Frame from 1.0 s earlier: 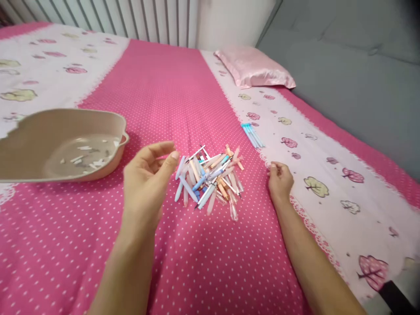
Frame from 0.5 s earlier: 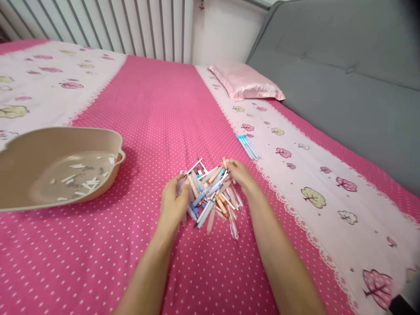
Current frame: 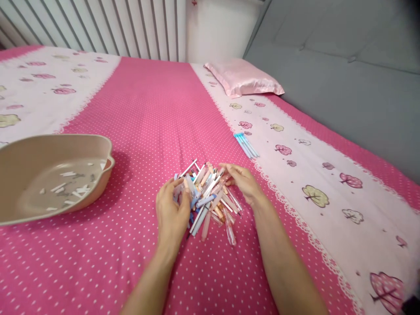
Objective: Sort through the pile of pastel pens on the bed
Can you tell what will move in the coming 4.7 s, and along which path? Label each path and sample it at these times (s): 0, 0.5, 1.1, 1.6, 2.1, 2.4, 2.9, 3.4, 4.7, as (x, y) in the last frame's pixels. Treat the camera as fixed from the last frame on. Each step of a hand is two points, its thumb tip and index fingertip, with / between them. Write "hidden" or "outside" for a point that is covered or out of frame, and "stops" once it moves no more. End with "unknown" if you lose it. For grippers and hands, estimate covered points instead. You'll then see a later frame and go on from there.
pale lavender pen barrel: (174, 184) (174, 184) (174, 184) (174, 184) (174, 184) (174, 184) (174, 184) (172, 187) (157, 186)
left hand: (187, 190)/(185, 181) (198, 201)/(193, 194) (194, 192)/(195, 185) (200, 194)/(203, 184) (171, 186)/(175, 178) (167, 187)/(169, 182) (161, 189)/(167, 183) (178, 191)/(177, 186) (165, 190)/(163, 184)
right hand: (226, 165)/(219, 165) (228, 167)/(224, 164) (226, 171)/(225, 169) (231, 174)/(227, 170) (229, 176)/(226, 172) (229, 176)/(225, 172) (227, 177)/(225, 173) (227, 177)/(225, 173) (205, 205)/(202, 201)

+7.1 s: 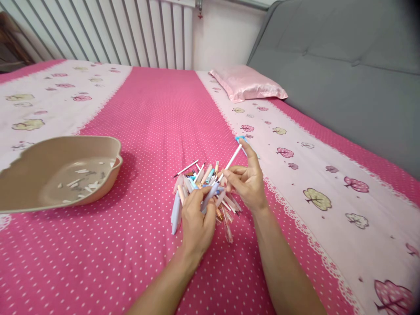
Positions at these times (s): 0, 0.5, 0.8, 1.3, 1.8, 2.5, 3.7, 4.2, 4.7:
pale lavender pen barrel: (210, 196) (211, 195) (209, 189) (200, 187) (173, 182) (180, 183) (214, 193) stops
white pen refill: (230, 162) (226, 164) (212, 174) (199, 177) (165, 171) (174, 171) (218, 181) (221, 181) (221, 183)
blue upper pen barrel: (212, 188) (212, 188) (212, 188) (212, 188) (212, 188) (211, 188) (232, 164) (232, 161) (228, 165)
left hand: (210, 199)/(215, 189) (214, 199)/(217, 189) (210, 197)/(212, 185) (202, 194)/(204, 187) (179, 190)/(180, 184) (186, 191)/(186, 186) (216, 200)/(219, 195) (217, 202)/(222, 201) (219, 200)/(223, 199)
right hand: (224, 170)/(240, 140) (222, 172)/(232, 144) (216, 177)/(210, 168) (240, 162)/(238, 155) (228, 177)/(226, 171) (214, 190)/(207, 183) (232, 165)/(230, 159) (230, 167)/(231, 159) (226, 170)/(226, 161)

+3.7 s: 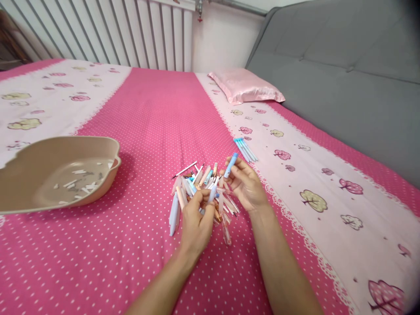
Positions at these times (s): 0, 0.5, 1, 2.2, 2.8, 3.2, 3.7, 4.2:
pale lavender pen barrel: (213, 194) (215, 196) (215, 196) (214, 193) (213, 194) (213, 194) (213, 195) (213, 204)
blue upper pen barrel: (230, 165) (230, 163) (226, 167) (220, 171) (218, 173) stops
right hand: (231, 167)/(229, 161) (228, 169)/(230, 161) (225, 172)/(225, 163) (219, 179)/(218, 168) (217, 182)/(215, 170) (217, 184)/(214, 170) (216, 185)/(213, 170) (217, 185)/(210, 170)

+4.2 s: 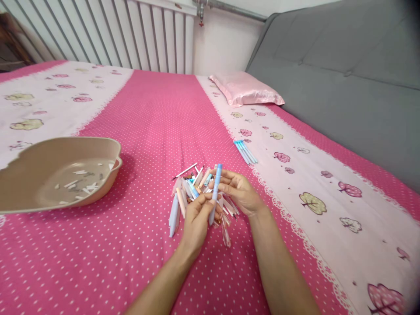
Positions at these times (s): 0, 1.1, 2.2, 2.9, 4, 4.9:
pale lavender pen barrel: (213, 206) (217, 199) (216, 199) (217, 200) (221, 214) (219, 208)
left hand: (216, 199)/(219, 200) (224, 200)/(220, 197) (221, 199)/(221, 196) (223, 200)/(221, 200) (222, 201)/(235, 205) (230, 206)/(228, 215)
right hand: (217, 187)/(211, 172) (219, 184)/(212, 171) (221, 182)/(211, 170) (218, 189)/(210, 171) (223, 193)/(211, 175) (219, 197)/(209, 179)

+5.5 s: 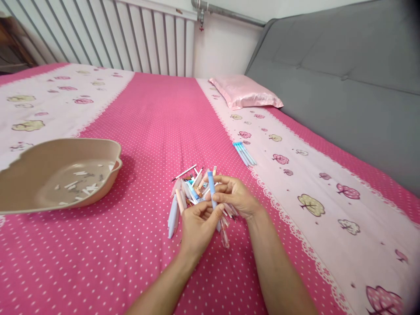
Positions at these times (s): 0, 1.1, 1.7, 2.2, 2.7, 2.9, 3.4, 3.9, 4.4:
pale lavender pen barrel: (215, 207) (248, 250) (244, 253) (240, 243) (225, 211) stops
blue upper pen barrel: (211, 185) (266, 230) (249, 227) (241, 218) (223, 192) (230, 194) (231, 194) (229, 193) (227, 192)
small blue pen end cap: hidden (195, 213) (195, 213) (194, 210) (229, 174) (230, 172) (229, 175) (229, 176) (227, 178)
left hand: (225, 205)/(224, 214) (260, 253)/(259, 248) (254, 252)/(256, 248) (247, 244)/(253, 240) (232, 216)/(234, 229) (237, 215)/(235, 233) (238, 214)/(235, 234) (236, 213)/(234, 231) (236, 213)/(233, 227)
right hand: (213, 198)/(206, 180) (202, 200)/(198, 197) (192, 217)/(195, 216) (195, 211)/(196, 207) (230, 173)/(229, 168) (232, 172)/(229, 167) (231, 174)/(228, 171) (230, 176)/(229, 172) (228, 178)/(225, 174)

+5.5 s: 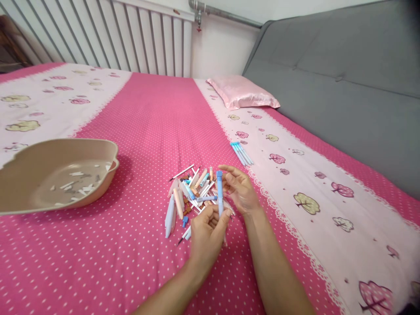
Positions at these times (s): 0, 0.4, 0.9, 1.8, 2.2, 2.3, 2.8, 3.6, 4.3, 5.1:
pale lavender pen barrel: (221, 208) (216, 208) (216, 204) (217, 201) (216, 200) (217, 200) (229, 206) (225, 204) (221, 200) (240, 217)
blue upper pen barrel: (220, 188) (213, 186) (204, 185) (212, 178) (211, 177) (212, 177) (231, 185) (225, 182) (219, 178) (241, 196)
small blue pen end cap: (219, 174) (212, 172) (198, 174) (210, 163) (209, 162) (210, 162) (232, 170) (225, 167) (218, 163) (242, 181)
left hand: (230, 211)/(228, 218) (226, 207)/(223, 212) (225, 207)/(225, 212) (224, 207)/(224, 200) (224, 207)/(222, 201) (225, 207)/(223, 201) (233, 216)/(234, 212) (230, 213)/(230, 208) (227, 212)/(226, 201) (226, 242)/(227, 223)
right hand: (225, 176)/(220, 169) (213, 195)/(215, 191) (212, 191)/(216, 189) (214, 192)/(217, 184) (214, 191)/(215, 183) (216, 187)/(216, 178) (235, 168)/(231, 171) (233, 169)/(227, 169) (224, 211)/(225, 204) (240, 230)/(238, 222)

